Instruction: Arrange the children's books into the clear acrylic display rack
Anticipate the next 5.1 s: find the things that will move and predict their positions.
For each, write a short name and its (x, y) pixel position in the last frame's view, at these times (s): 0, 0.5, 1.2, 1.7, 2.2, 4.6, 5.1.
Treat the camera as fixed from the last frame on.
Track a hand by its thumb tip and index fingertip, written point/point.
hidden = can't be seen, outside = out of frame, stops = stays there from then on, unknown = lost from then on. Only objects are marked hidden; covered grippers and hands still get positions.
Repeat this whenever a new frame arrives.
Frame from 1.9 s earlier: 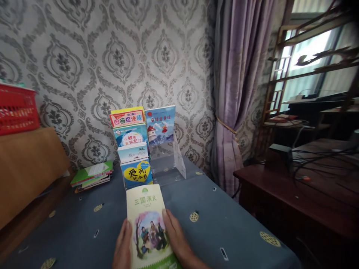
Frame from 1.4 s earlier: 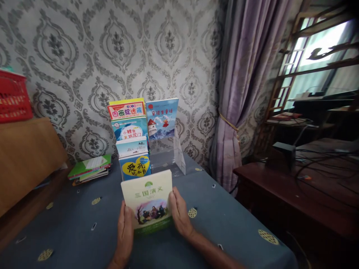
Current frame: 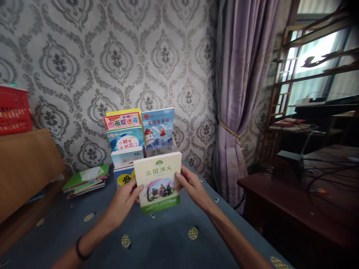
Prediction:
cream and green Three Kingdoms book: (159, 183) (164, 154) (171, 168) (172, 192) (172, 191) (162, 117) (161, 120)
left hand: (145, 186)/(147, 187) (151, 154)/(151, 156) (158, 167)/(159, 170) (162, 198)/(164, 194) (161, 199)/(164, 194) (151, 115)/(151, 111) (148, 114)/(146, 114)
right hand: (175, 173)/(172, 176) (179, 145)/(176, 148) (184, 158)/(182, 160) (183, 188)/(185, 194) (182, 188)/(183, 191) (169, 118)/(169, 121) (167, 120)/(168, 123)

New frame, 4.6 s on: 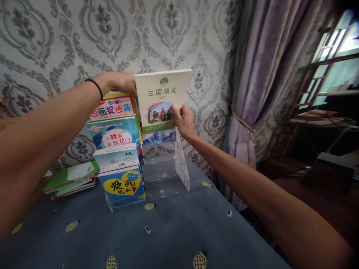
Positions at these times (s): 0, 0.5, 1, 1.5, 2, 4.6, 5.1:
cream and green Three Kingdoms book: (162, 104) (161, 108) (159, 115) (158, 119) (158, 121) (155, 122) (155, 122)
left hand: (147, 100)/(148, 95) (143, 99)/(141, 99) (145, 80)/(143, 91) (150, 94)/(142, 101) (148, 98)/(144, 102) unknown
right hand: (171, 104)/(172, 110) (170, 108)/(171, 113) (166, 114)/(169, 119) (169, 119)/(173, 126) (175, 125)/(175, 130) (111, 266)/outside outside

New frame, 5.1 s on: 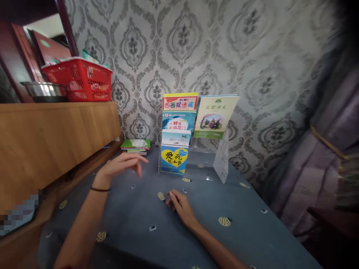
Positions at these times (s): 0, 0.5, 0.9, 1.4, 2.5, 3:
thin bright green book with white text panel: (136, 143) (136, 143) (137, 144) (137, 145) (135, 184) (154, 207)
left hand: (139, 163)/(142, 163) (137, 153)/(137, 151) (152, 149)/(148, 146) (152, 148)/(149, 148) (157, 196)/(150, 195) (161, 203)/(162, 203)

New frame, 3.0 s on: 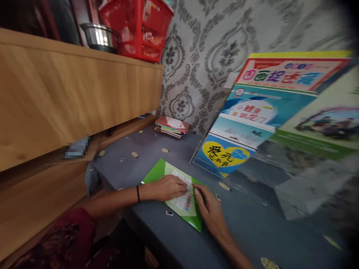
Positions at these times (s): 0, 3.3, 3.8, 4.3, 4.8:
thin bright green book with white text panel: (175, 191) (180, 178) (178, 179) (177, 177) (178, 175)
left hand: (186, 194)/(186, 194) (170, 173)/(177, 172) (167, 171)/(177, 173) (177, 184)/(191, 190) (180, 184)/(193, 188)
right hand: (195, 191)/(190, 185) (181, 191)/(191, 180) (183, 191)/(191, 180) stops

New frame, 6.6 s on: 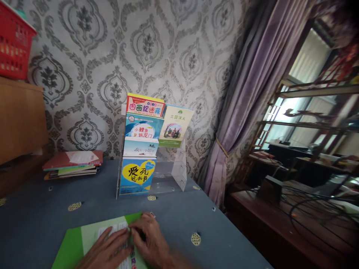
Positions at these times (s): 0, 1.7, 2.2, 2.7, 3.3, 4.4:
thin bright green book with white text panel: (102, 243) (109, 246) (109, 246) (109, 246) (105, 245) (97, 254)
right hand: (134, 231)/(128, 230) (132, 233)/(126, 226) (136, 234)/(131, 224) (137, 235)/(131, 223) (136, 242)/(127, 235) (133, 255)/(133, 237)

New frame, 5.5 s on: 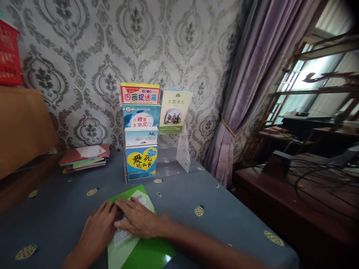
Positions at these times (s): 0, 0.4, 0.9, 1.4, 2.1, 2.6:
left hand: (112, 216)/(119, 209) (114, 215)/(119, 210) (117, 213)/(118, 212) (117, 212)/(120, 210) (146, 216)/(149, 200) (161, 253)/(169, 224)
right hand: (115, 226)/(113, 204) (119, 218)/(120, 200) (137, 207)/(135, 194) (139, 210)/(134, 199) (143, 197)/(139, 188) (142, 200)/(138, 191)

